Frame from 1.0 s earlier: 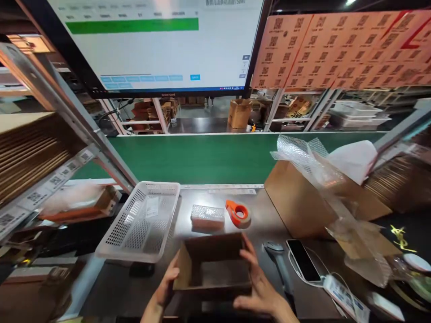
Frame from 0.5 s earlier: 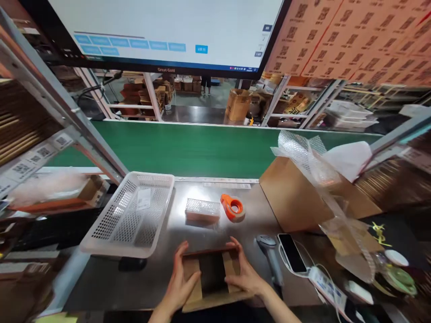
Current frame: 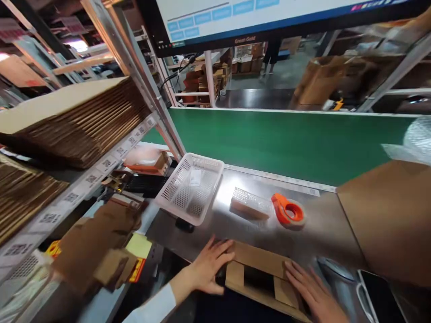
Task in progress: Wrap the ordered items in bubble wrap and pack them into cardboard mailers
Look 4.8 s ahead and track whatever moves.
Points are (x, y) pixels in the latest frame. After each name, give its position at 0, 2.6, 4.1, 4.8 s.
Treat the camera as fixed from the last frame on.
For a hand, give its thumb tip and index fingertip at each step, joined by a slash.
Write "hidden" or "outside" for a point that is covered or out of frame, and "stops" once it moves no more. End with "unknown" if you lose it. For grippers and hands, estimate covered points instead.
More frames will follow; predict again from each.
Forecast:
small brown cardboard box: (261, 280) (252, 259) (259, 275) (259, 274)
orange tape dispenser: (288, 211) (273, 278) (269, 278) hidden
left hand: (227, 291)/(235, 257) (238, 252)/(240, 267) (223, 274)/(226, 250) (240, 279)/(233, 246)
right hand: (296, 316)/(285, 273) (288, 299)/(284, 295) (275, 295)/(285, 291) unknown

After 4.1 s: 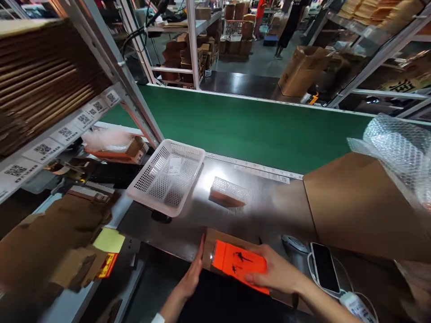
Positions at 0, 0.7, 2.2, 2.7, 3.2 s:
small brown cardboard box: (232, 258) (232, 257) hidden (231, 249) (223, 245)
orange tape dispenser: (241, 265) hidden (272, 233) (281, 225) (281, 225)
left hand: (199, 262)/(203, 237) (214, 265)/(210, 234) unknown

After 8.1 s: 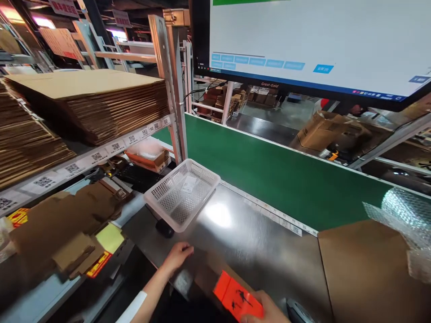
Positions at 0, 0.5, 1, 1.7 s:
small brown cardboard box: (213, 281) (218, 282) (218, 281) (219, 291)
orange tape dispenser: hidden hidden (237, 299) outside
left hand: (196, 244)/(191, 254) (201, 255)/(202, 254) (203, 278)/(210, 253) (195, 279)/(212, 263)

